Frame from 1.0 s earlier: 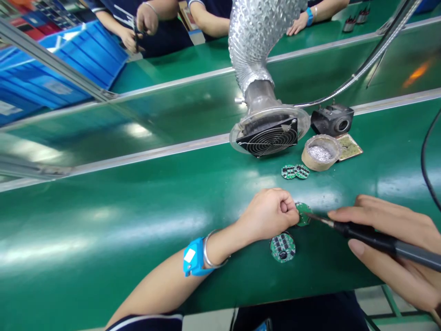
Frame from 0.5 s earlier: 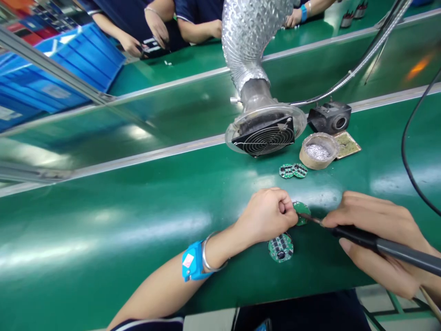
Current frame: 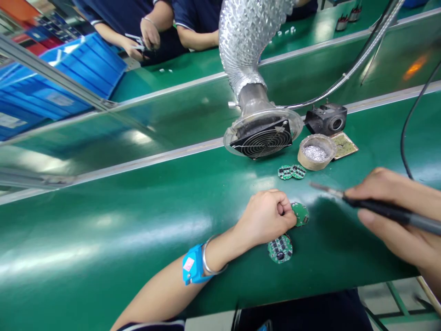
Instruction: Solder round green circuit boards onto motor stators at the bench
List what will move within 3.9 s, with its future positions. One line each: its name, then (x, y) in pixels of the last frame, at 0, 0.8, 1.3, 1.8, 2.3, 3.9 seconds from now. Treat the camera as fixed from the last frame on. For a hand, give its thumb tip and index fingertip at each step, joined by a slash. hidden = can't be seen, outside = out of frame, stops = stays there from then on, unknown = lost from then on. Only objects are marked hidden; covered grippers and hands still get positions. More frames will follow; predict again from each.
soldering iron: (393, 212) (337, 218) (332, 226) (327, 233) (325, 231) (326, 222)
stator with round green circuit board: (299, 214) (295, 218) stops
left hand: (285, 216)/(285, 220) (290, 228)/(287, 220) (289, 225)/(287, 219) (286, 230)/(286, 220) (289, 231)/(286, 219) (179, 148)/(158, 133)
right hand: (357, 203)/(346, 195) (302, 210)/(301, 212) unknown

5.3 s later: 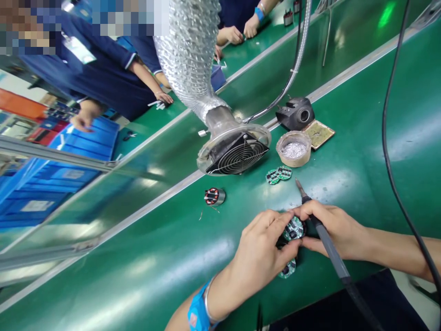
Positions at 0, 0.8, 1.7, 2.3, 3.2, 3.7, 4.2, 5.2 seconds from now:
soldering iron: (324, 236) (317, 251) (326, 239) (331, 234) (348, 215) hidden hidden (316, 230)
stator with round green circuit board: (293, 229) (250, 253) (233, 258) (252, 250) hidden (136, 173) (152, 153) (124, 184)
stator with round green circuit board: (287, 267) (287, 267) (287, 267) (287, 267) (218, 285) (143, 186) (150, 164) (118, 195)
motor stator with copper coils: (214, 197) (214, 197) (214, 197) (214, 197) (214, 197) (214, 197) (214, 197) (300, 218)
left hand: (296, 240)/(296, 218) (303, 241)/(305, 212) (278, 233)/(286, 231) (306, 291)/(271, 221) (211, 224)/(247, 209) (150, 168)/(153, 157) (190, 171)/(186, 159) (264, 223)/(261, 223)
right hand: (305, 235)/(304, 223) (310, 237)/(293, 221) (304, 237)/(300, 225) (305, 235)/(303, 216) (318, 217)/(323, 202) unknown

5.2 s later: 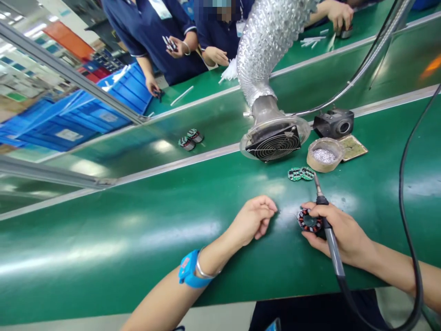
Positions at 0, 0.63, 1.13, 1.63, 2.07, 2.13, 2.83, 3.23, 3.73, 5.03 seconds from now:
soldering iron: (329, 233) (331, 233) (344, 229) (361, 236) (348, 242) (348, 242) (341, 239) (353, 240) (330, 254) (373, 303)
round green circuit board: (295, 174) (295, 174) (287, 200) (320, 221) (314, 224) (314, 224) (311, 223) (314, 222) (307, 217) (311, 222)
left hand: (282, 212)/(276, 212) (275, 205)/(274, 207) (286, 196)/(287, 201) (295, 220)/(299, 212) (298, 228)/(302, 230) (297, 228)/(301, 231) (302, 220)/(302, 216) (316, 234)/(313, 232) (304, 230)/(303, 230) (302, 227)/(304, 233)
right hand: (308, 229)/(308, 216) (314, 234)/(312, 221) (314, 233)/(319, 212) (323, 233)/(329, 216) (320, 238)/(319, 221) (320, 238)/(318, 222) (316, 234)/(311, 220) (318, 232)/(317, 218) (323, 232)/(304, 230) (357, 278)/(337, 265)

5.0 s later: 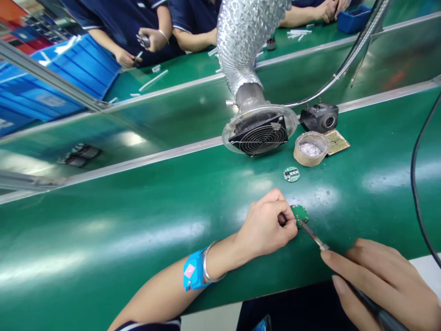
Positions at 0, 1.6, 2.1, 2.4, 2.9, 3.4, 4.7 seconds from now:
soldering iron: (358, 292) (327, 230) (328, 230) (329, 230) (331, 229) (329, 233) (369, 275)
motor stator with copper coils: hidden (303, 213) (309, 221) (313, 226) (298, 223) hidden hidden
motor stator with copper coils: hidden (104, 136) (104, 136) (104, 134) (230, 185) (234, 187) (234, 187)
left hand: (289, 222)/(291, 227) (285, 222)/(282, 219) (112, 133)/(97, 131) (124, 135)/(108, 132) (235, 197)/(244, 178) (289, 223)/(292, 227) (291, 224)/(289, 233)
right hand: (343, 269)/(324, 258) (303, 221)/(297, 215) unknown

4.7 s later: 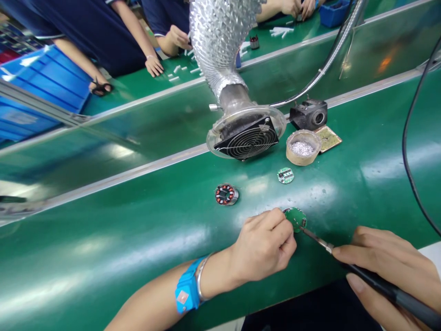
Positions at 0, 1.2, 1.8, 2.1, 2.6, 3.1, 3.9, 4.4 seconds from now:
soldering iron: (372, 280) (328, 238) (330, 232) (330, 235) (319, 235) (374, 252) (360, 255) (364, 195)
left hand: (288, 229)/(287, 238) (274, 229)/(274, 229) (294, 232)/(289, 235) (295, 229)/(289, 236) (285, 219)/(281, 223) (281, 220)/(282, 223) stops
right hand: (357, 270)/(336, 258) (306, 226)/(295, 224) (306, 225)/(296, 216) (303, 223)/(290, 217) (301, 219)/(283, 214) (342, 240)/(321, 226) (339, 247)/(316, 242) (325, 176)/(318, 165)

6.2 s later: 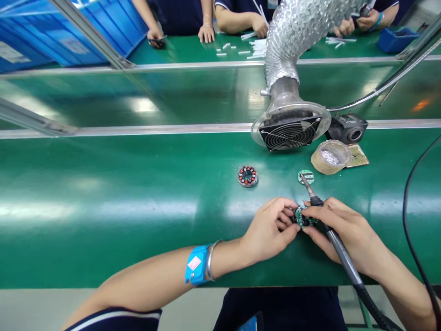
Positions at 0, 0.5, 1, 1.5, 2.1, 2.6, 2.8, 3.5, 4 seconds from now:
soldering iron: (334, 238) (339, 244) (332, 254) (329, 255) (319, 259) (336, 262) (331, 264) (332, 255) (335, 251)
motor stator with copper coils: (297, 217) (297, 229) (294, 233) (296, 230) (297, 234) (296, 234) (299, 233) (296, 230) (296, 230)
round green circuit board: (303, 217) (303, 225) stops
left hand: (297, 230)/(298, 211) (310, 245)/(306, 221) (304, 244)/(308, 220) (305, 241)/(307, 218) (311, 244)/(307, 219) (310, 247)/(308, 219) (313, 249)/(308, 221) (293, 223)/(296, 222) (286, 236)/(295, 221)
right hand: (312, 226)/(303, 215) (306, 243)/(315, 224) (310, 239)/(315, 231) (307, 240)/(312, 228) (309, 245)/(313, 222) (310, 241)/(316, 226) (312, 243)/(311, 234) (305, 240)/(313, 229) (304, 237)/(316, 227)

